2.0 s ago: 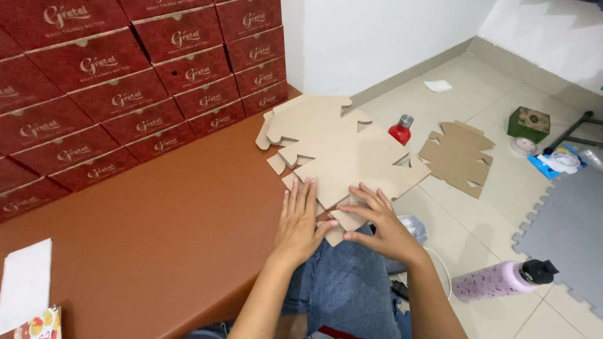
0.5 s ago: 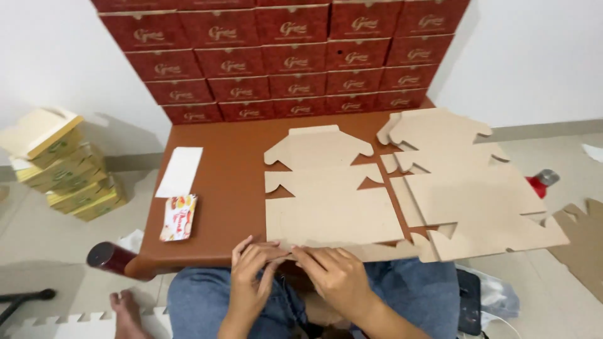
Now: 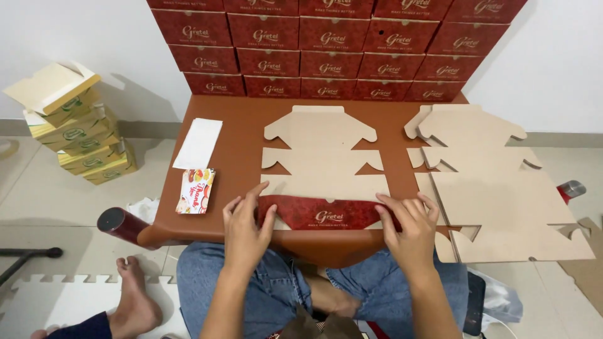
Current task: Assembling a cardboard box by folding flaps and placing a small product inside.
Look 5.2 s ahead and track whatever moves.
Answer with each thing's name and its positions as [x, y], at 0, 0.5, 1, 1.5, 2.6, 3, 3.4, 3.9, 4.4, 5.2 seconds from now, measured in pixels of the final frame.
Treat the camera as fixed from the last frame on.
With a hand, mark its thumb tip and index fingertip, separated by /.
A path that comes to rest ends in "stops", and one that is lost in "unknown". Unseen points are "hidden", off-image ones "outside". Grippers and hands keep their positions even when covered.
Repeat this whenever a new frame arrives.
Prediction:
red and tan foldable cardboard box: [322, 174] [328, 173] [323, 173] [336, 199] [319, 197] [309, 205] [308, 205] [303, 205] [350, 191] [326, 195]
left hand: [273, 209]/[266, 183] [275, 205]/[277, 189] [306, 245]/[280, 196] [267, 213]/[260, 211] [305, 233]/[294, 211] [314, 199]/[295, 175] [323, 203]/[310, 172] [337, 219]/[327, 210] [292, 214]/[294, 200] [300, 227]/[292, 193]
right hand: [379, 207]/[379, 196] [295, 241]/[309, 204] [333, 241]/[347, 188] [397, 224]/[405, 205] [352, 199]/[352, 173] [331, 240]/[347, 208] [335, 218]/[350, 187] [341, 179]/[349, 158] [430, 170]/[435, 158] [328, 172]/[338, 150]

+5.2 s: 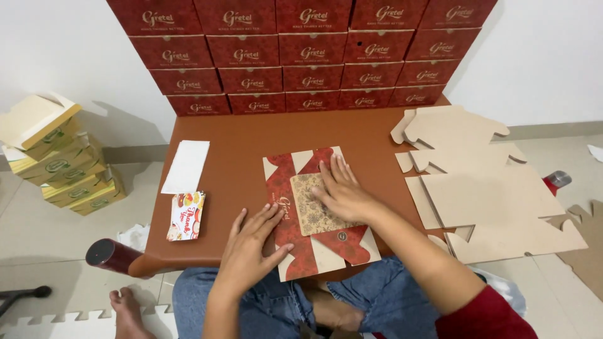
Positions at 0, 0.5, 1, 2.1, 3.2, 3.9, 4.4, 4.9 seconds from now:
red and tan foldable cardboard box: [316, 212] [311, 211] [315, 172] [322, 190] [314, 187] [309, 190] stops
left hand: [291, 247]/[281, 213] [291, 246]/[281, 213] [320, 238]/[322, 208] [326, 265]/[323, 236] [347, 239]/[334, 191] [349, 238]/[334, 207] stops
right hand: [315, 188]/[324, 165] [327, 256]/[315, 201] [356, 123]/[364, 105] [385, 254]/[383, 233] [359, 244]/[353, 221] [342, 181]/[361, 157] [343, 176]/[338, 167] [334, 158]/[349, 138]

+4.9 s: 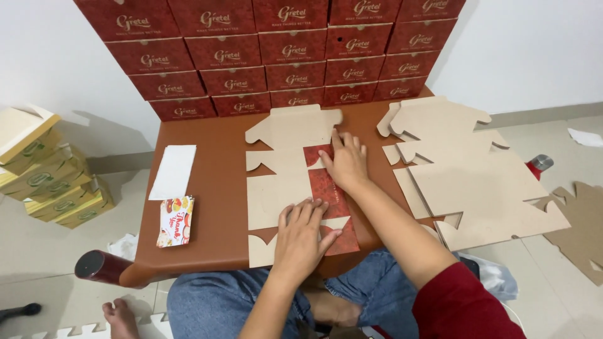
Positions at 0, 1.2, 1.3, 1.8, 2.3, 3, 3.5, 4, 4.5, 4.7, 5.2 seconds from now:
red and tan foldable cardboard box: [297, 186] [292, 182] [293, 184] [299, 183] [300, 186] [304, 181] [304, 182] [306, 181] stops
left hand: [341, 230]/[324, 202] [328, 230]/[319, 202] [328, 229]/[321, 204] [263, 277]/[257, 266] [298, 252]/[294, 235] [292, 238]/[271, 206] [290, 202]/[273, 180] [287, 201]/[273, 166] [283, 164]/[275, 160] [278, 159]/[282, 160] [280, 150]/[285, 119]
right hand: [322, 152]/[336, 131] [335, 232]/[337, 200] [342, 261]/[341, 224] [340, 270]/[347, 228] [334, 273]/[343, 230] [324, 257]/[313, 233] [320, 250]/[317, 238] [321, 250]/[316, 238] [324, 242]/[319, 227] [324, 241]/[319, 226] [325, 239]/[320, 218]

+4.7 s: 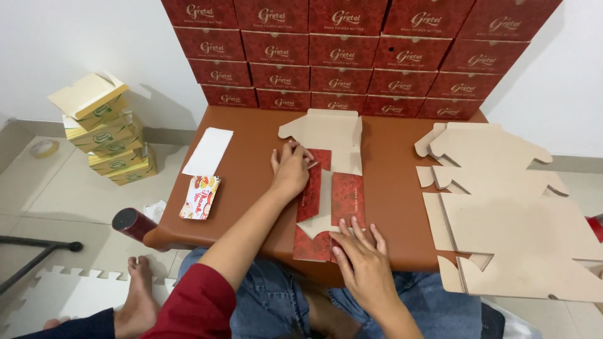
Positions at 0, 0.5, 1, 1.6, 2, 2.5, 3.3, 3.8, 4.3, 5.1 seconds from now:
red and tan foldable cardboard box: [328, 185] [331, 184] [339, 187] [334, 195] [334, 198] [332, 194] [353, 191] [347, 192] [337, 193] [337, 209]
left hand: [305, 160]/[309, 161] [308, 151]/[319, 121] [321, 135]/[319, 129] [310, 204]/[315, 172] [348, 221]/[345, 221] [344, 220]/[340, 221] [354, 215]/[350, 214] [361, 222]/[358, 224] [365, 243]/[375, 245] [320, 287]/[327, 279]
right hand: [334, 251]/[332, 235] [335, 249]/[334, 227] [363, 263]/[359, 245] [440, 259]/[432, 237] [423, 261]/[427, 259] [411, 248]/[410, 240] [419, 242]/[419, 242] [402, 241]/[399, 241] [413, 236]/[398, 229] [369, 293]/[358, 263]

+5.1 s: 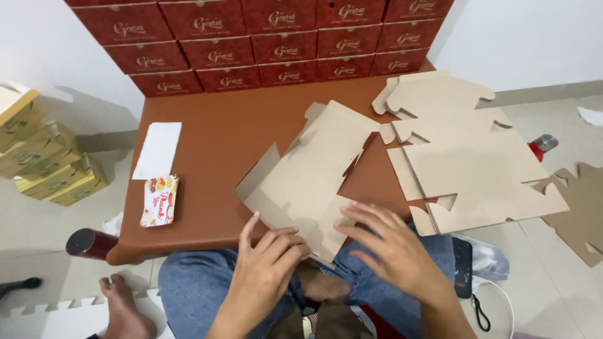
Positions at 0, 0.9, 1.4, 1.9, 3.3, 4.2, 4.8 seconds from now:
red and tan foldable cardboard box: [306, 179] [299, 172] [302, 167] [297, 168] [295, 160] [299, 164] [313, 154]
left hand: [301, 260]/[307, 250] [273, 234]/[271, 233] [284, 232]/[284, 227] [272, 222]/[272, 216] [297, 229]/[298, 217] [307, 242]/[298, 227] [266, 164]/[277, 170]
right hand: [350, 254]/[335, 228] [312, 216]/[310, 212] [314, 215]/[300, 207] [352, 192]/[344, 186] [322, 206]/[307, 202] [341, 203]/[322, 207] [278, 203]/[283, 200]

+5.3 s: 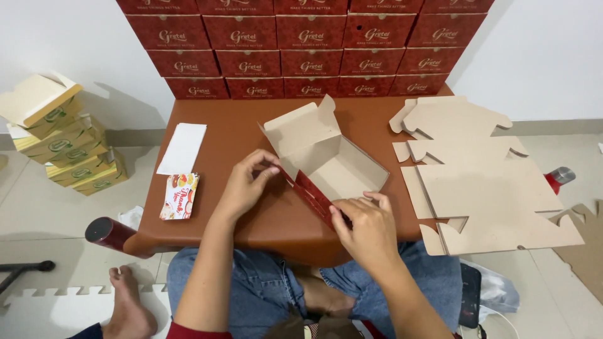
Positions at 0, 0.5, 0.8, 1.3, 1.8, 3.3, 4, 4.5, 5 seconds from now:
white paper napkin: [183, 149] [183, 149] [183, 149] [183, 149] [183, 149] [179, 143] [188, 172] [252, 211] [323, 173]
left hand: [277, 171]/[280, 165] [293, 184]/[293, 185] [294, 184]/[293, 186] [287, 205]/[306, 184] [298, 221]/[298, 212] [196, 208]/[186, 195] [181, 177]/[101, 150] [237, 202]/[239, 168] [294, 178]/[289, 150]
right hand: [335, 210]/[333, 207] [331, 210]/[325, 206] [326, 218]/[320, 213] [299, 230]/[306, 199] [355, 228]/[352, 217] [171, 161]/[172, 164] [232, 171]/[229, 172] [286, 223]/[293, 171] [349, 176]/[344, 160]

